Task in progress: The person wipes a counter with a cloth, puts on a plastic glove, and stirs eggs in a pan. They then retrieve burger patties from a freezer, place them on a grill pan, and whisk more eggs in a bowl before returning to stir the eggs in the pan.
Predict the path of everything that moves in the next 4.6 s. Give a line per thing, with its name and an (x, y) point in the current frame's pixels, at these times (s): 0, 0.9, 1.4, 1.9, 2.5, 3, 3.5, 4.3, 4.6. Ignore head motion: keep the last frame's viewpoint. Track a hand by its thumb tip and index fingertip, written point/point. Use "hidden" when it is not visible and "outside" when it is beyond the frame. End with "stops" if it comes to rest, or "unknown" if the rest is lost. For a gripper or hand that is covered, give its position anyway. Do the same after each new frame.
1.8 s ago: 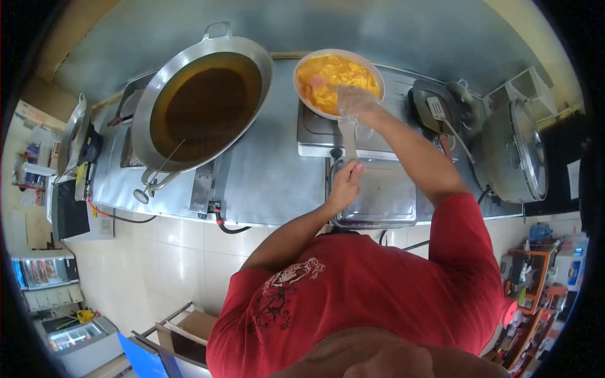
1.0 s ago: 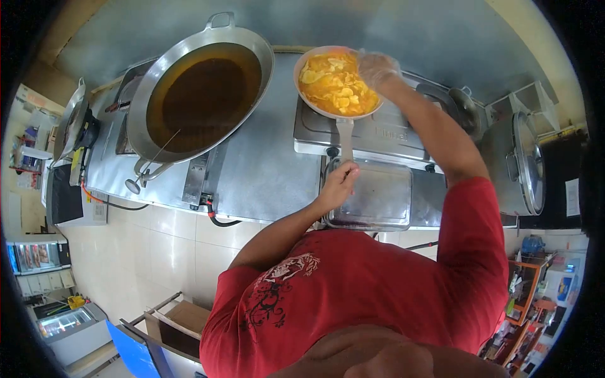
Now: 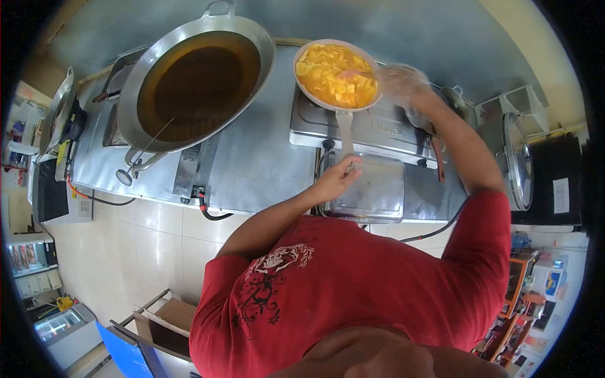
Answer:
pink spatula with wooden handle: (367, 76) (368, 79) (358, 72) (342, 50) (362, 75) (373, 86) (355, 96) (357, 84) (373, 105)
beige frying pan with scrambled eggs: (338, 76) (341, 80) (348, 82) (344, 85) stops
right hand: (387, 83)/(381, 81) (397, 87)/(395, 85) (385, 73)/(377, 69) (359, 54)/(359, 54) (382, 79)/(375, 79) (392, 90)/(386, 88) (383, 101)/(379, 97) (379, 88)/(379, 88) (392, 101)/(392, 101)

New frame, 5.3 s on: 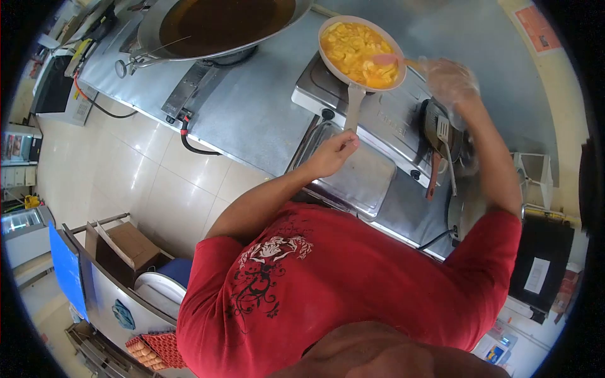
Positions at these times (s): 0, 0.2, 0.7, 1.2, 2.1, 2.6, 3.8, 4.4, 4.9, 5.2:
pink spatula with wooden handle: (406, 62) (396, 84) (388, 58) (402, 46) (402, 56) (377, 65) (383, 41) (384, 69) (375, 66) (352, 53)
right hand: (427, 74)/(424, 73) (419, 89)/(418, 87) (403, 65)/(399, 62) (417, 54)/(418, 53) (420, 66)/(417, 63) (390, 79)/(392, 77) (397, 54)/(399, 57) (404, 86)/(402, 87) (405, 82)/(407, 83) (367, 65)/(369, 68)

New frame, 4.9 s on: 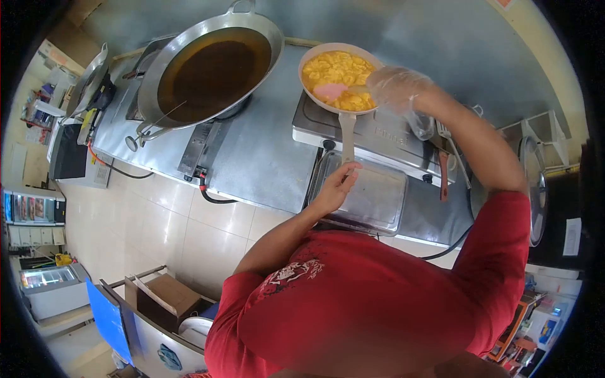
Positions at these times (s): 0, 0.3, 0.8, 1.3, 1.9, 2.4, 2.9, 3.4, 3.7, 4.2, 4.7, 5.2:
pink spatula with wooden handle: (352, 90) (330, 82) (353, 75) (366, 82) (352, 127) (352, 127) hidden hidden hidden hidden hidden hidden
left hand: (356, 175)/(360, 170) (356, 177)/(363, 170) (356, 178)/(359, 165) (302, 208)/(307, 193) (208, 264)/(210, 258) (172, 245)/(173, 239) (147, 289)/(150, 291) (71, 247)/(72, 246) (68, 241)/(69, 242) (87, 250)/(90, 253) (48, 218)/(49, 219) (58, 216)/(60, 218)
right hand: (382, 97)/(386, 97) (346, 90)/(350, 92) (360, 84)/(350, 75) (380, 96)/(377, 87) (361, 127)/(375, 116) (146, 234)/(150, 232) (82, 236)/(85, 234) (124, 188)/(126, 187) (118, 188)/(119, 187) (55, 201)/(57, 201) (42, 190)/(43, 191) (37, 163)/(38, 163)

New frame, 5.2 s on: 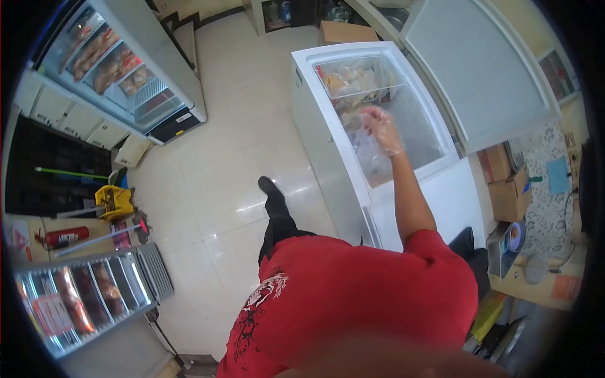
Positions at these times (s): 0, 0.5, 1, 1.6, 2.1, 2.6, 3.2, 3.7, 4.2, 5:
round burger patty: hidden hidden hidden hidden hidden hidden hidden hidden (373, 35) (288, 110)
clear plastic bag: hidden (379, 60) (383, 81) (382, 90) (383, 90) (382, 92) (382, 88) (361, 53) (351, 52) hidden
left hand: (262, 294)/(260, 297) (178, 106)/(176, 105) (211, 98)/(207, 105) (228, 56)/(224, 60) (224, 66)/(221, 70) (230, 52)/(227, 56) (219, 65)/(217, 69) (279, 28)/(283, 23) (345, 38)/(347, 41) (488, 1)/outside
right hand: (364, 118)/(360, 114) (378, 57)/(380, 56) (382, 75)/(384, 79) (381, 83)/(382, 88) (382, 86)/(385, 90) (380, 89)/(383, 93) (378, 82)/(380, 85) (363, 51)/(364, 53) (366, 34)/(369, 35) (279, 103)/(282, 113)

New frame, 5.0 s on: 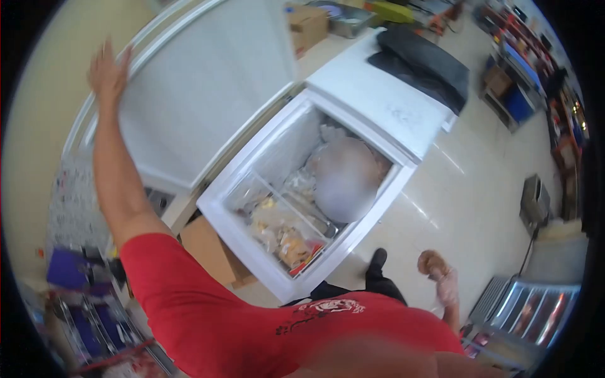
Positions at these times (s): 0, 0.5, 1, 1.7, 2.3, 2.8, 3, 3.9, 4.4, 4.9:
round burger patty: (429, 262) (492, 167) (490, 84) (511, 57) (515, 46) (496, 15) (486, 6) outside stops
round burger patty: hidden hidden (497, 86) (515, 59) (516, 46) (498, 13) (487, 4) outside outside outside
white chest freezer lid: (203, 90) (292, 98) (438, 79) hidden hidden hidden hidden hidden hidden hidden
left hand: (132, 58)/(114, 57) (241, 169)/(198, 157) (431, 42)/(403, 26) (489, 31)/(487, 31) (488, 27)/(486, 28) (455, 31)/(452, 34) (458, 31)/(454, 33) (468, 20)/(468, 22) (469, 15)/(469, 17) (474, 20)/(474, 22)
right hand: (433, 271)/(431, 265) (499, 168)/(494, 165) (500, 80)/(494, 80) (516, 56)/(513, 56) (518, 44)/(516, 43) (499, 14)/(497, 12) (488, 5)/(486, 4) outside outside outside

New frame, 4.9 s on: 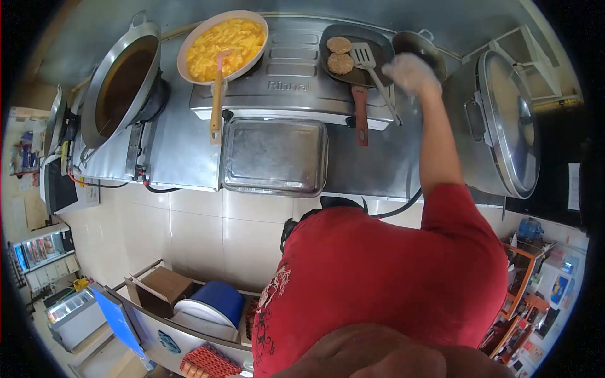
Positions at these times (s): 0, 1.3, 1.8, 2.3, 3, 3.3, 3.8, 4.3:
round burger patty: (339, 44) (350, 81) (331, 165) stops
slotted metal turner: (374, 77) (378, 39) (390, 44) (395, 50) (392, 63) (390, 79) (373, 59) (370, 55)
left hand: (272, 271)/(272, 271) (262, 275)/(262, 275) (258, 273)/(259, 273) (253, 271)/(254, 269) (260, 272)/(260, 272) (248, 267)/(249, 266) (253, 271)/(254, 271) (251, 260)/(251, 258)
right hand: (389, 68)/(392, 70) (388, 43)/(389, 43) (404, 54)/(404, 53) (412, 64)/(413, 63) (419, 87)/(412, 71) (418, 101)/(411, 86) (381, 81)/(381, 68) (389, 85)/(378, 63)

